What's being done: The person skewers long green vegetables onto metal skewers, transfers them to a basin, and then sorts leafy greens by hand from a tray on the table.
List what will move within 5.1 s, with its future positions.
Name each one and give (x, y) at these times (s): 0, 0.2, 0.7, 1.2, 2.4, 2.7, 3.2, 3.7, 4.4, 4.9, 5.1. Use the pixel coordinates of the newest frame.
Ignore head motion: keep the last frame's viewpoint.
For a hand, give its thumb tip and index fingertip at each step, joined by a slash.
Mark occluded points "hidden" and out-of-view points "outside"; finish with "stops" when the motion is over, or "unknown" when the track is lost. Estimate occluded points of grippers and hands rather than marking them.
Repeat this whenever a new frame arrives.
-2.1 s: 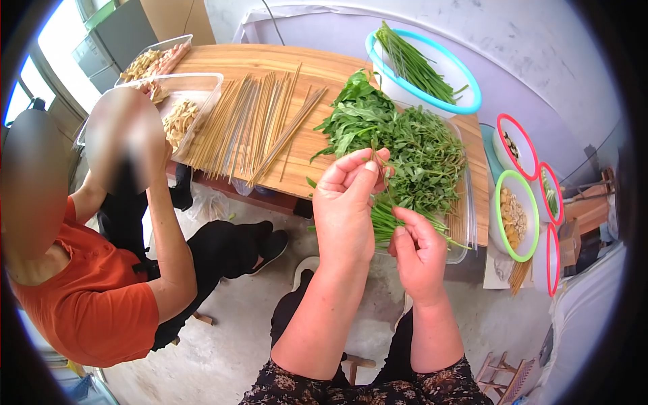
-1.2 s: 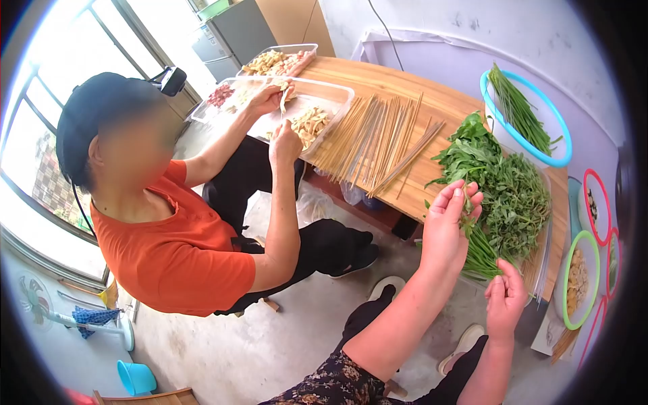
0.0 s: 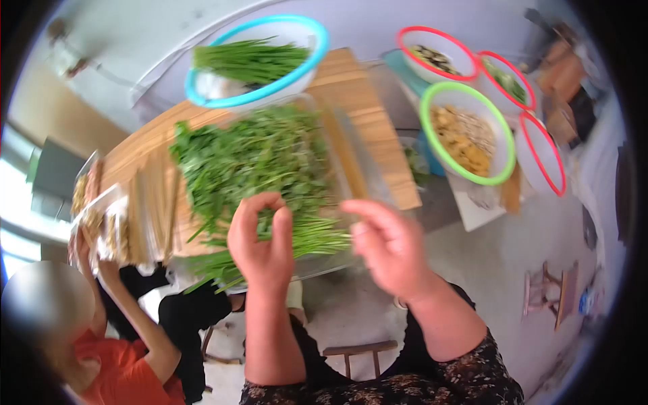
thin metal skewer: (377, 189) (385, 187) (404, 183) (462, 182) (414, 208) (389, 220) (338, 230) (332, 235) (332, 237) (337, 230) (338, 229)
single green chive stalk: hidden hidden hidden hidden (336, 242) (333, 231) (299, 223) (287, 224) (282, 223) (306, 225) (311, 226)
left hand: (275, 213)/(278, 201) (351, 230)/(373, 223) (444, 272)/(402, 212) (489, 290)/(475, 238) (339, 248)/(341, 237) (346, 228)/(346, 217) (297, 220)/(304, 206) (283, 222)/(293, 211) (287, 220)/(282, 217) (304, 221)/(306, 220) (312, 223)/(314, 221)
right hand: (355, 230)/(344, 207) (344, 253)/(339, 245) (413, 233)/(399, 233) (463, 209)/(447, 203) (414, 205)/(401, 199) (390, 227)/(376, 196) (365, 254)/(346, 234) (362, 258)/(341, 237) (366, 261)/(342, 241) (367, 259)/(347, 235) (366, 257)/(348, 233)

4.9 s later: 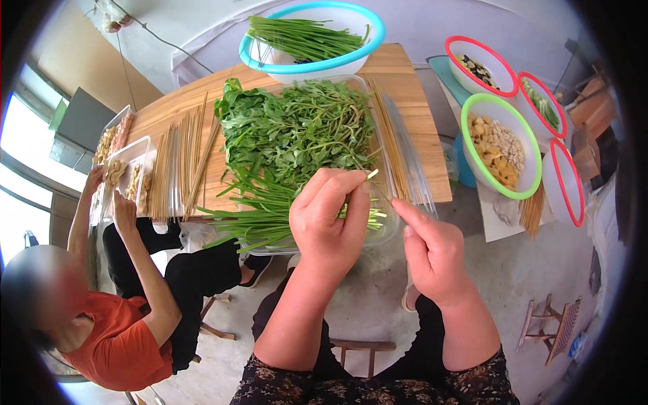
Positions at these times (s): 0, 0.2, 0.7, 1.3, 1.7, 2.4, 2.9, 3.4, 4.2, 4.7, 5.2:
thin metal skewer: (385, 196) (387, 196) (376, 204) (373, 206) (371, 207) (371, 207) (382, 201) (364, 159) (360, 93) (302, 193) (311, 181)
single green chive stalk: (358, 184) (363, 186) (340, 178) (335, 176) (332, 178) (334, 179) (354, 176) (330, 164) (367, 221) (381, 219) (395, 217)
left hand: (357, 181)/(361, 177) (364, 184)/(368, 181) (342, 176)/(348, 172) (337, 175)/(340, 171) (331, 180)/(333, 174) (333, 179)/(334, 176) (351, 181)/(352, 174) (332, 168)/(340, 154) (373, 225)/(372, 217) (368, 224)/(367, 217) (354, 209)/(350, 214)

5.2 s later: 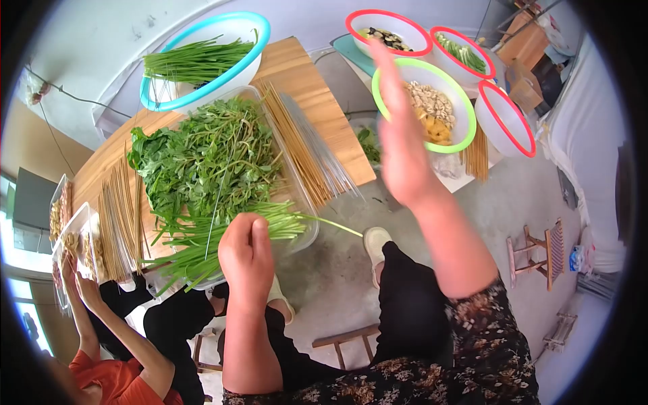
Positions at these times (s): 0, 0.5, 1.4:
thin metal skewer: (216, 210) (223, 174) (219, 189)
single green chive stalk: (309, 218) (297, 212) (298, 212)
left hand: (264, 223)/(264, 228) (212, 211)/(232, 221) (228, 207)/(247, 219)
right hand: (367, 123)/(362, 59) (303, 87)/(302, 81) (315, 120)/(315, 118)

